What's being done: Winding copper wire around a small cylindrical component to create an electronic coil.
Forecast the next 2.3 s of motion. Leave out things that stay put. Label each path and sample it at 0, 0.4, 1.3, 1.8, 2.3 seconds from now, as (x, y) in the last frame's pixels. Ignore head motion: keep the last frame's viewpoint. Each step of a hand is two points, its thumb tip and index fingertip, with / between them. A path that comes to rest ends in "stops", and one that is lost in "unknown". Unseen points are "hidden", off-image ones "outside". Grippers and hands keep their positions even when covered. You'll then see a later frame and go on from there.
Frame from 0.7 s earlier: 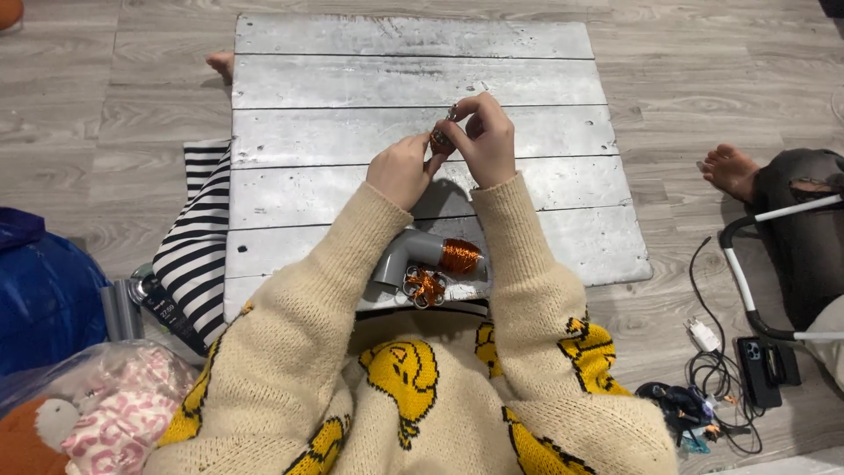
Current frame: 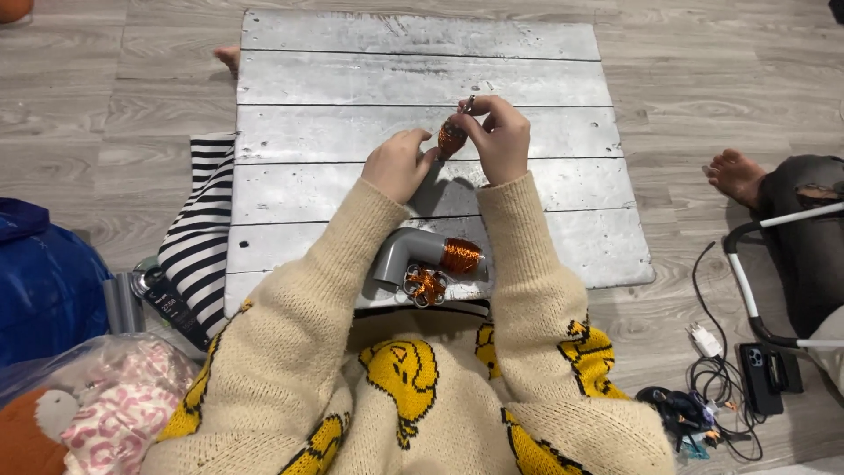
right hand: (454, 112)/(464, 107) (450, 128)/(454, 104) (454, 117)/(454, 104) (454, 113)/(468, 112) (456, 119)/(457, 90)

